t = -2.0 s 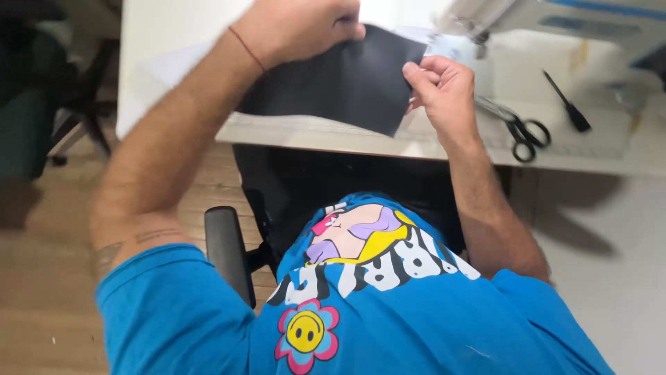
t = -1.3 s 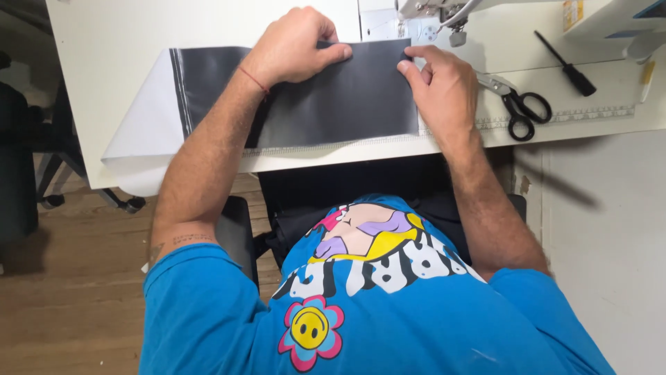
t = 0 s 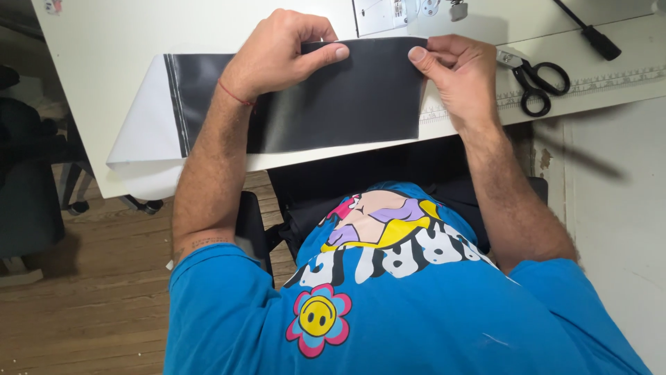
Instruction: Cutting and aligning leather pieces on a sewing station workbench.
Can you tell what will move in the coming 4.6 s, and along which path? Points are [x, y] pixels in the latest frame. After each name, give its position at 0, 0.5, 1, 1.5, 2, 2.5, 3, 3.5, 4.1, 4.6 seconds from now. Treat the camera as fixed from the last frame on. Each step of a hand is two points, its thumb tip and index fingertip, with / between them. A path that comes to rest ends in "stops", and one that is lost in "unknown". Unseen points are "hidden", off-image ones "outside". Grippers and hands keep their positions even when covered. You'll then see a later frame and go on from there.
black and white leather strip: [291, 99] [287, 103] [287, 93] [283, 89] [282, 88] [268, 89] [272, 94] [269, 93] [269, 89] hidden
left hand: [345, 53]/[329, 60] [345, 52]/[327, 57] [337, 35]/[318, 42] [333, 29]/[315, 32] [334, 30]/[314, 30] [385, 73]/[371, 25] [409, 96]/[396, 47] [411, 97]/[396, 39] [412, 96]/[393, 35] unknown
right hand: [411, 52]/[424, 43] [410, 50]/[422, 42] [395, 28]/[414, 17] [393, 19]/[404, 13] [392, 19]/[407, 20] [392, 18]/[406, 21] [397, 27]/[419, 40] [420, 62]/[420, 56] [623, 18]/outside [627, 15]/outside

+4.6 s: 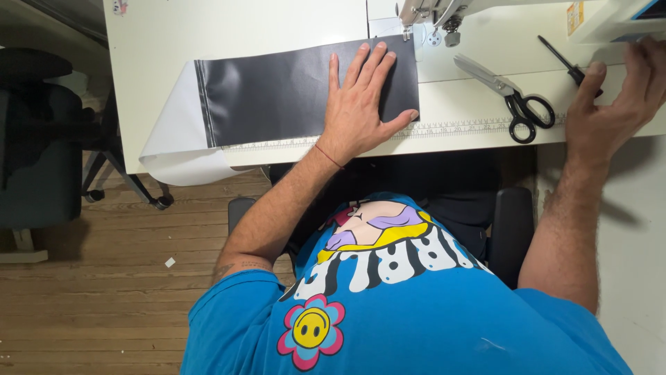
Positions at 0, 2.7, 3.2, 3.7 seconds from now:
black and white leather strip: hidden [291, 65] [290, 54] [289, 48]

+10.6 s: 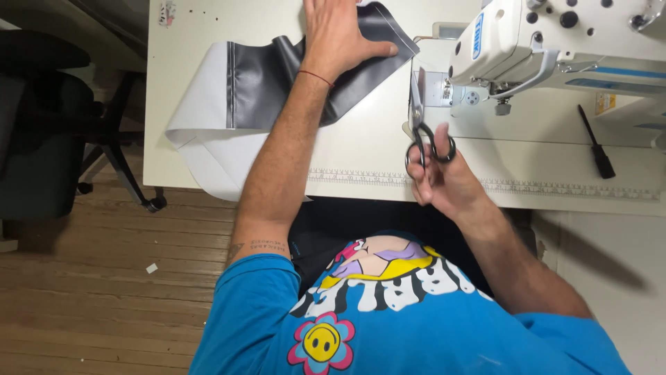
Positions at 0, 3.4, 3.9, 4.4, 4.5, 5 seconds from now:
black and white leather strip: hidden hidden [388, 146] [400, 155] [400, 156] [399, 149]

